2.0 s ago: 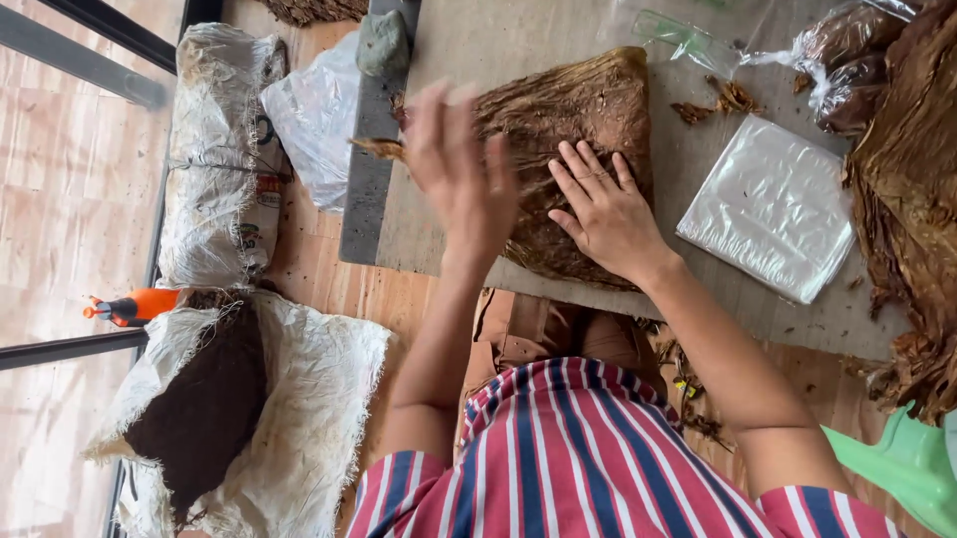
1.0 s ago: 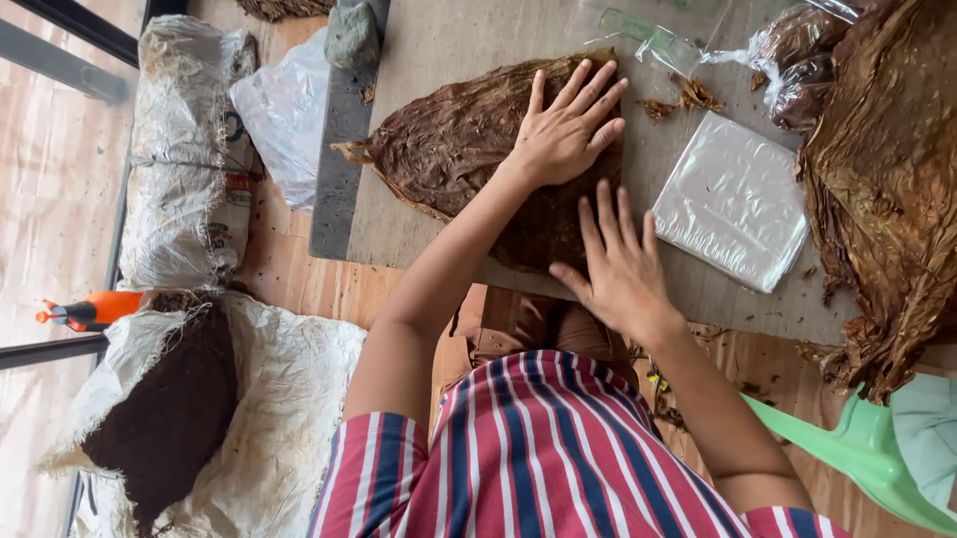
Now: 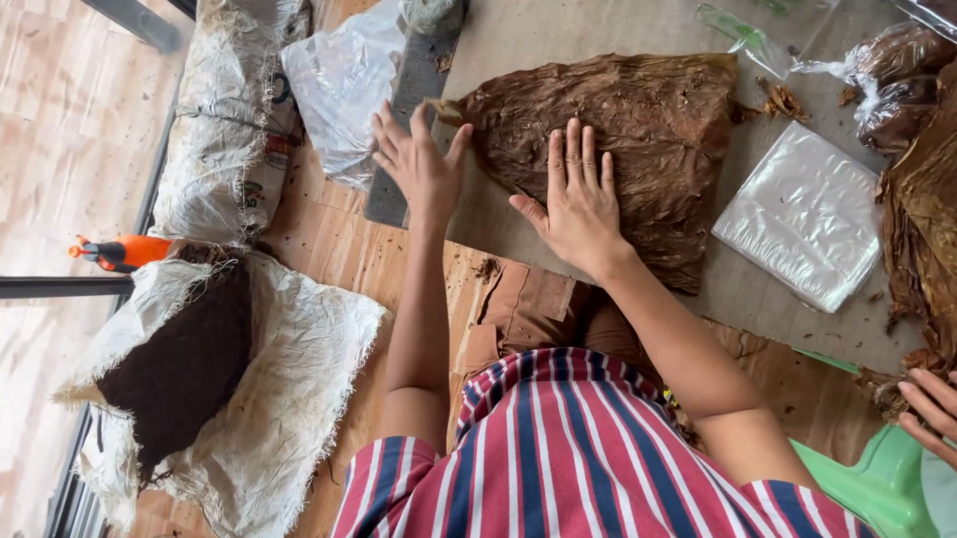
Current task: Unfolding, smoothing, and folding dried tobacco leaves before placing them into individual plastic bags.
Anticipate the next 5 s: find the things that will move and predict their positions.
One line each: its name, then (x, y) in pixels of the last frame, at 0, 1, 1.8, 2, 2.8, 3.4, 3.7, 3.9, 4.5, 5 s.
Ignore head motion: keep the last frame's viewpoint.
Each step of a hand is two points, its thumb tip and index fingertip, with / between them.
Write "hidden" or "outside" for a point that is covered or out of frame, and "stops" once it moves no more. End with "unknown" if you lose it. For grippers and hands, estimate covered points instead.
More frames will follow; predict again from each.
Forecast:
dried tobacco leaf bundle: (613, 157) (680, 155) (668, 165) (659, 156) (659, 166) (657, 159) (648, 158) (648, 156) (651, 154) (633, 159)
left hand: (471, 126)/(419, 101) (607, 152)/(643, 83) (616, 176)/(637, 120) (612, 196)/(632, 146) (649, 126)/(625, 98) (628, 122)/(649, 77) (616, 98)/(619, 96) (618, 87)/(617, 85) (645, 139)/(650, 102) (615, 144)/(637, 114)
right hand: (513, 197)/(557, 131) (564, 210)/(602, 177) (685, 154)/(711, 103) (676, 137)/(686, 100) (700, 123)/(690, 101) (663, 114)/(659, 111) (655, 136)/(665, 110) (610, 179)/(640, 129) (600, 203)/(624, 147) (672, 142)/(661, 107)

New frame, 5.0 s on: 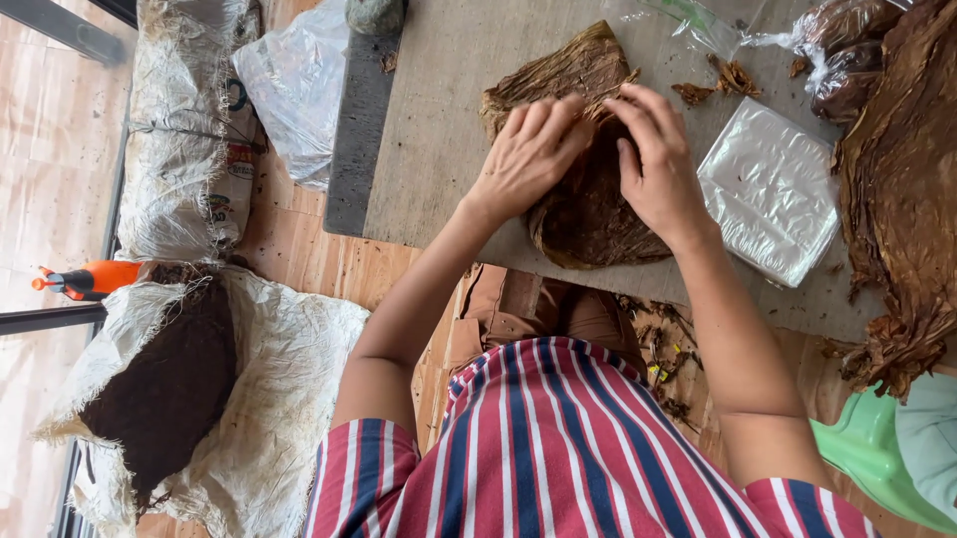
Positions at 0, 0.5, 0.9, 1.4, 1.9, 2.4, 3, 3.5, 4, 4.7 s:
dried tobacco leaf bundle: (586, 154) (581, 154) (573, 158) (564, 164) (550, 161) (505, 160) (543, 165) (536, 177) (519, 197) (476, 139)
left hand: (568, 139)/(586, 108) (530, 78)/(522, 57) (554, 119)/(552, 119) (543, 151)/(540, 157) (476, 227)/(497, 220) (487, 202)/(465, 180) (502, 250)/(526, 241) (507, 249)/(526, 241) (447, 119)/(460, 123) (423, 115)/(410, 59)
right hand: (623, 135)/(608, 100) (614, 125)/(605, 109) (604, 133)/(591, 136) (601, 152)/(607, 104) (538, 203)/(535, 199) (577, 130)/(560, 126) (601, 254)/(575, 233) (600, 282)/(584, 230) (669, 220)/(692, 190) (600, 180)/(598, 153)

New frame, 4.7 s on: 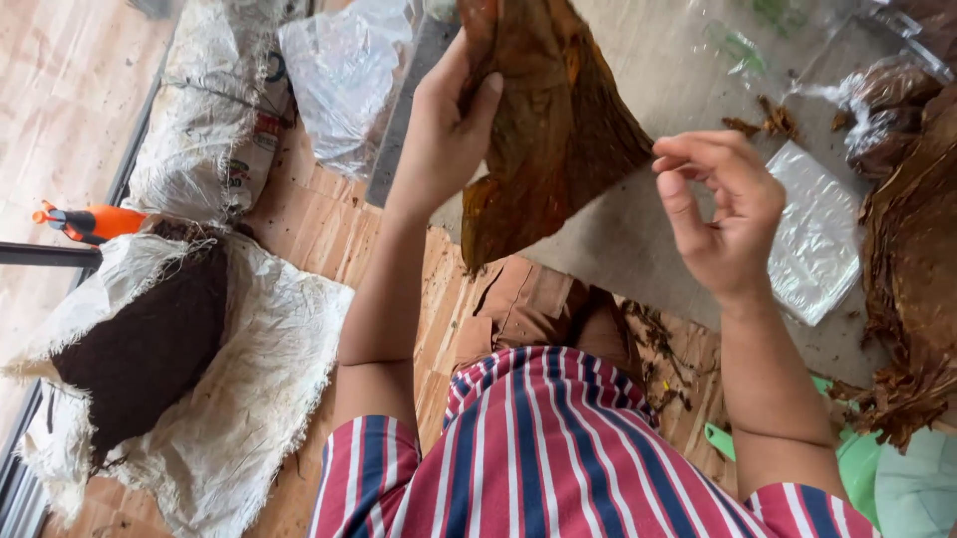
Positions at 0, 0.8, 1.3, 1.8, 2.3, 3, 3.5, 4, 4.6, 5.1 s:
dried tobacco leaf bundle: (546, 120) (629, 101) (612, 147) (604, 164) (605, 165) (605, 167) (598, 170) stops
left hand: (496, 88)/(499, 28) (634, 98)/outside (579, 210)/(592, 200) (550, 232)/(560, 227) (558, 170)/(569, 147) (622, 168)/(604, 160) (580, 175)/(571, 165) (555, 161)/(537, 156) (538, 203)/(548, 168) (606, 265)/(629, 228)
right hand: (658, 178)/(661, 152) (721, 65)/(708, 57) (627, 247)/(623, 207) (622, 254)/(606, 230) (632, 178)/(643, 218) (638, 178)/(625, 190) (627, 190)/(644, 160) (553, 212)/(586, 148) (571, 185)/(593, 140) (691, 166)/(710, 159)

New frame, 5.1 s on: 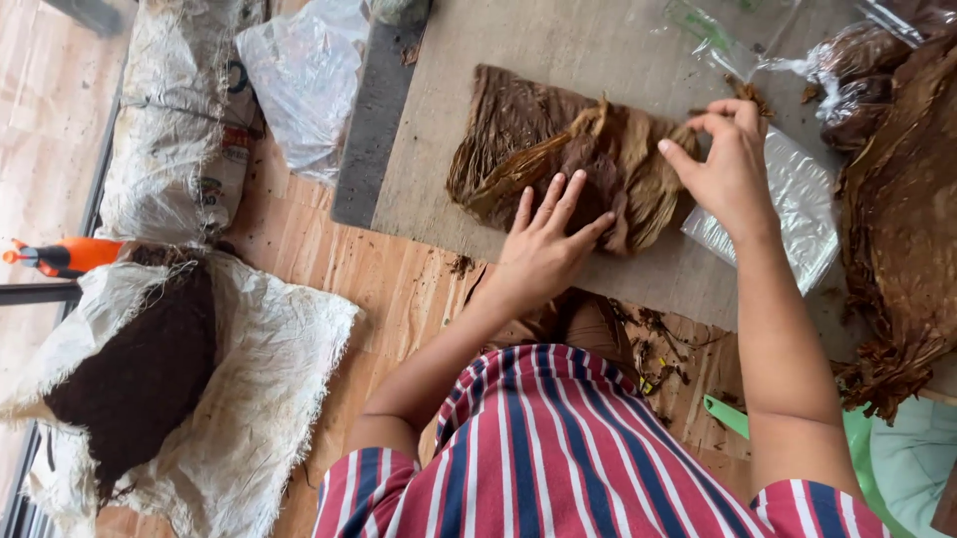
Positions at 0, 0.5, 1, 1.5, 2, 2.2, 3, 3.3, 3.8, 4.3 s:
dried tobacco leaf bundle: (576, 161) (558, 171) (547, 150) (523, 150) (530, 166) (536, 160) (536, 151) (519, 143) (494, 132) (519, 202)
left hand: (587, 252)/(608, 213) (531, 272)/(542, 251) (487, 203)/(481, 180) (471, 183)/(447, 148) (482, 147)/(479, 139) (514, 189)/(520, 182) (517, 222)/(512, 186) (487, 194)/(475, 173) (450, 150)/(419, 135) (534, 181)/(527, 133)
right hand: (668, 145)/(686, 137) (659, 199)/(641, 188) (626, 147)/(623, 139) (555, 215)/(537, 179) (557, 219)/(533, 203) (552, 221)/(538, 204) (586, 175)/(576, 154) (564, 153)/(573, 123) (506, 86)/(551, 48) (543, 170)/(559, 124)

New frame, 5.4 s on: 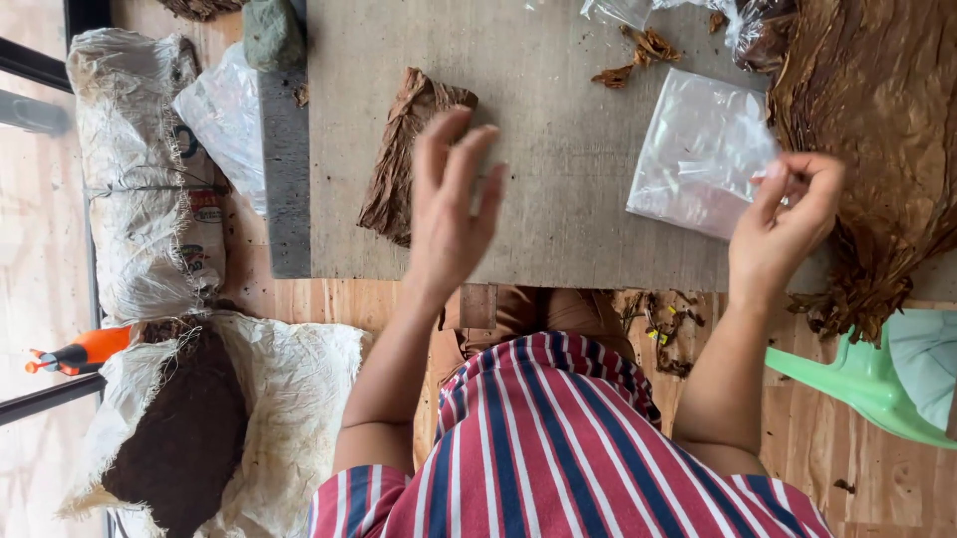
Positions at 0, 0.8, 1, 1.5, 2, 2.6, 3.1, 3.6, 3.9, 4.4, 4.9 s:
clear plastic bag: (715, 149) (572, 130) (553, 121) (518, 133) (547, 111) (607, 235) (622, 188) (561, 133) (530, 120) (507, 204) (532, 168)
left hand: (502, 158)/(494, 124) (506, 107)/(481, 42) (332, 73)/(269, 33) (561, 157)/(500, 81) (532, 100)/(532, 97) (610, 247)/(590, 172) (521, 191)/(533, 146) (499, 143)/(502, 168) (561, 191)/(536, 211) (536, 202)/(536, 201) (561, 202)/(591, 168)
right hand: (774, 162)/(778, 162) (612, 162)/(619, 167) (619, 166)/(625, 171) (646, 182)/(622, 172) (640, 179)/(652, 194) (626, 198)/(635, 186) (699, 160)/(669, 168) (770, 151)/(734, 120) (540, 223)/(555, 195) (589, 180)/(606, 183) (570, 221)/(557, 211)

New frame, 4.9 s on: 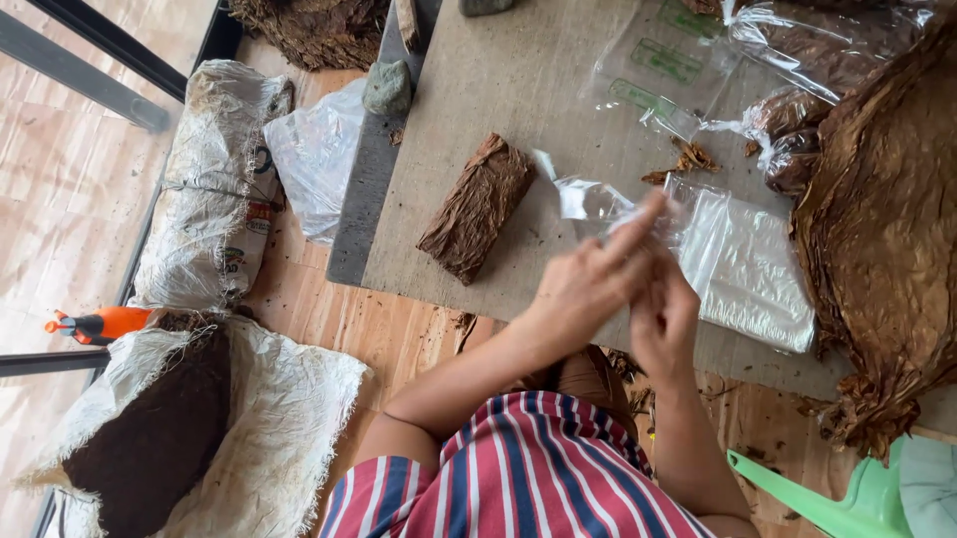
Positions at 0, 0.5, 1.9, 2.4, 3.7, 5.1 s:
dried tobacco leaf bundle: (477, 208) (477, 208) (477, 208) (485, 222) (580, 329) (531, 257)
clear plastic bag: (616, 212) (674, 241) (602, 166) stops
left hand: (620, 257)/(654, 233) (684, 386)/(717, 395) (453, 164)/(426, 183) (465, 239)/(466, 227) (583, 319)/(599, 286) (502, 297)/(504, 260)
right hand: (627, 272)/(617, 261) (695, 184)/(686, 136) (558, 321)/(527, 288) (486, 270)/(497, 233) (652, 274)/(650, 243) (576, 267)/(543, 230)

